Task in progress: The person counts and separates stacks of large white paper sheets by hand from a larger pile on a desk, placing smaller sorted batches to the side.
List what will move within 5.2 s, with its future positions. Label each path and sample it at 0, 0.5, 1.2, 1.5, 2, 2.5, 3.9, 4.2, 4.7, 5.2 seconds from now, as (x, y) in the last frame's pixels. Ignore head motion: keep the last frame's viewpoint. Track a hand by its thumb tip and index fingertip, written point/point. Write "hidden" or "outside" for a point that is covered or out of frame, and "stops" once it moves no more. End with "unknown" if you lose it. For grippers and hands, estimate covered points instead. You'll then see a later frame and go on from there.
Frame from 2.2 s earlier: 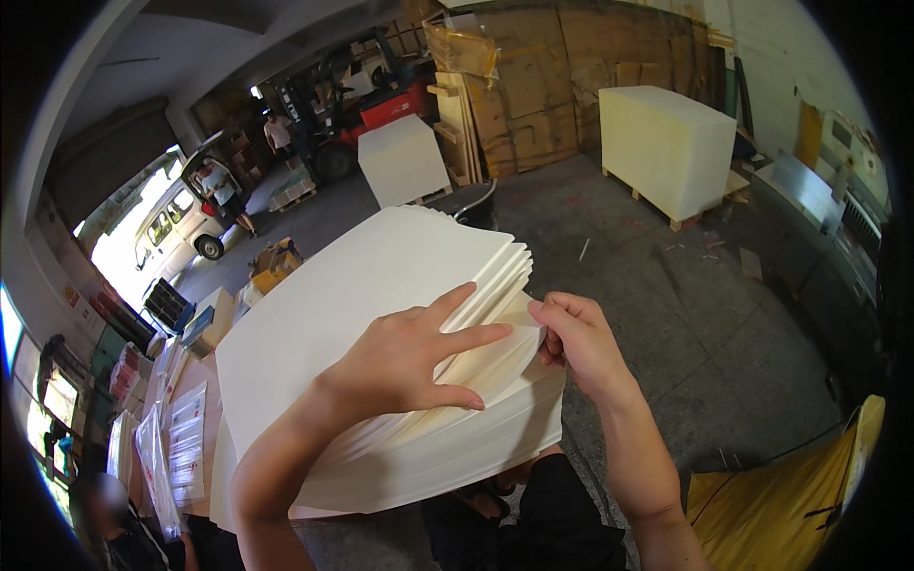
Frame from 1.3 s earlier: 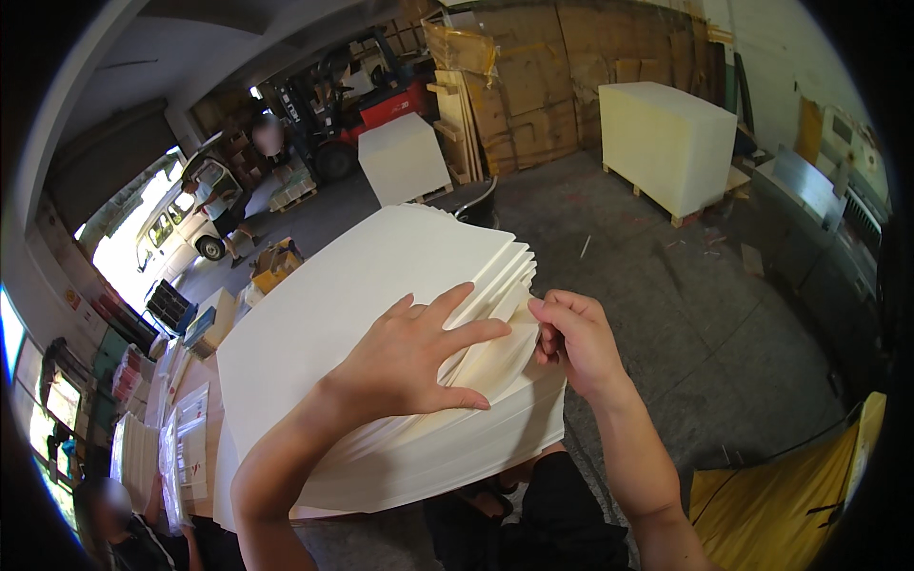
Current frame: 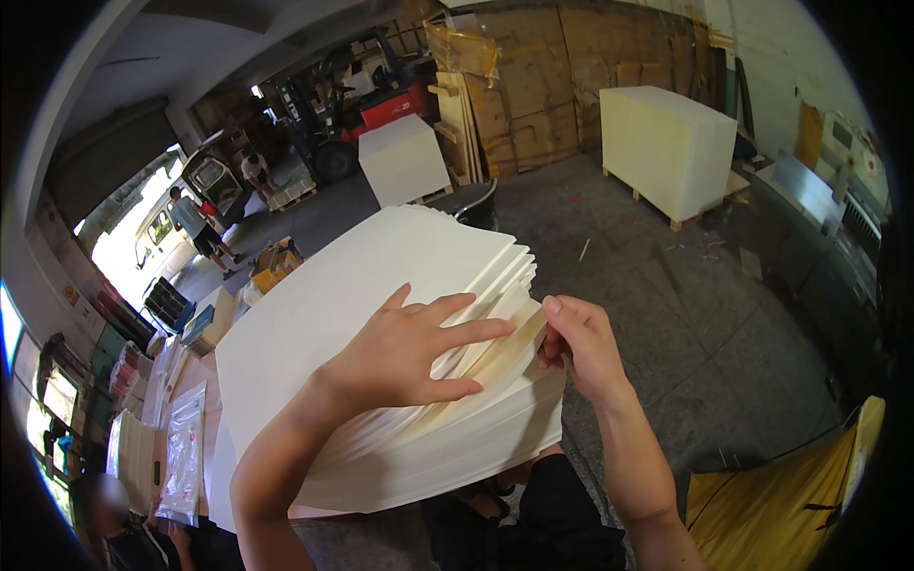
fanned batch of white paper sheets: (374, 317) (373, 316) (346, 337) (317, 369) (341, 344) (344, 344) (369, 367) (372, 369) (346, 380) (336, 409)
left hand: (473, 386)/(499, 328) (483, 400)/(502, 329) (492, 399)/(524, 323) (454, 401)/(448, 339) (364, 436)/(337, 393) (369, 458)/(346, 425) (442, 382)/(428, 350) (446, 380)/(434, 352) (203, 450)/(224, 450) (231, 473)/(278, 462)
right hand: (538, 304)/(552, 339) (539, 298)/(549, 331) (496, 429)/(484, 395) (483, 437)/(478, 383) (479, 434)/(480, 375) (473, 427)/(474, 377) (471, 420)/(467, 379) (473, 419)/(470, 380) (514, 402)/(505, 376) (517, 393)/(505, 365)

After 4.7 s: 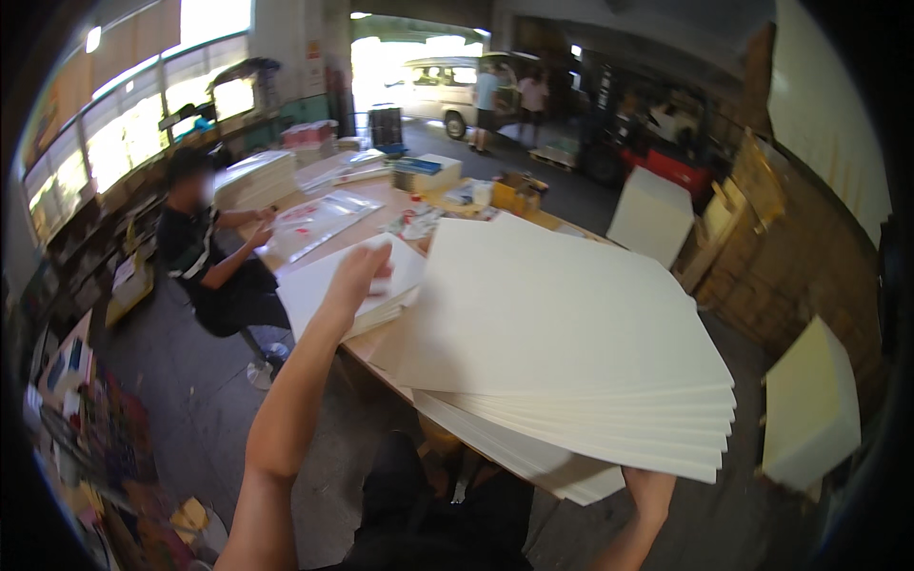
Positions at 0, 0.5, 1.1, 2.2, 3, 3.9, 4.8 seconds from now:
fanned batch of white paper sheets: (557, 325) (540, 336) (531, 303) (264, 267) (341, 280) (363, 268) (363, 268)
large stack of white paper sheets: (536, 460) (536, 460) (536, 460) (536, 460) (536, 460) (536, 460) (587, 326)
left hand: (400, 249)/(407, 266) (407, 288)/(441, 319) (443, 296)/(458, 298) (205, 336)/(198, 314) (291, 323)/(294, 319) (333, 305)/(347, 295) (375, 304)/(389, 294)
right hand: (625, 451)/(638, 430) (636, 447)/(648, 423) (661, 441)/(669, 432) (329, 312)/(342, 295) (390, 311)/(397, 311) (697, 505)/(696, 496) (687, 460)/(678, 443)

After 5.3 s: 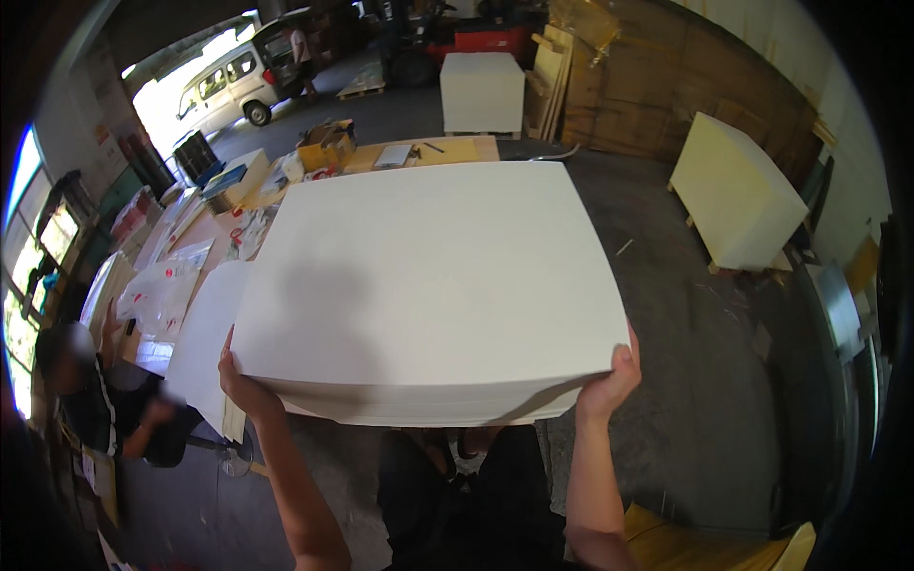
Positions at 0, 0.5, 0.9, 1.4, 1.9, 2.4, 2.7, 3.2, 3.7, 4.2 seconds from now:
large stack of white paper sheets: (428, 285) (437, 275) (445, 270) stops
left hand: (222, 353)/(235, 324) (426, 331)/(438, 305) (519, 341)/(530, 334) (524, 333)/(534, 309) (517, 371)/(542, 313) (519, 333)/(563, 296) (525, 361)/(554, 282) (514, 370)/(546, 305) (520, 362)/(548, 323) (528, 338)/(551, 301)
right hand: (624, 345)/(614, 310) (615, 337)/(607, 307) (613, 353)/(633, 370) (626, 283)/(630, 329) (633, 279)/(633, 326) (630, 272)/(618, 319) (616, 290)/(617, 334) (628, 281)/(627, 324) (627, 277)/(629, 323) (624, 281)/(619, 326)

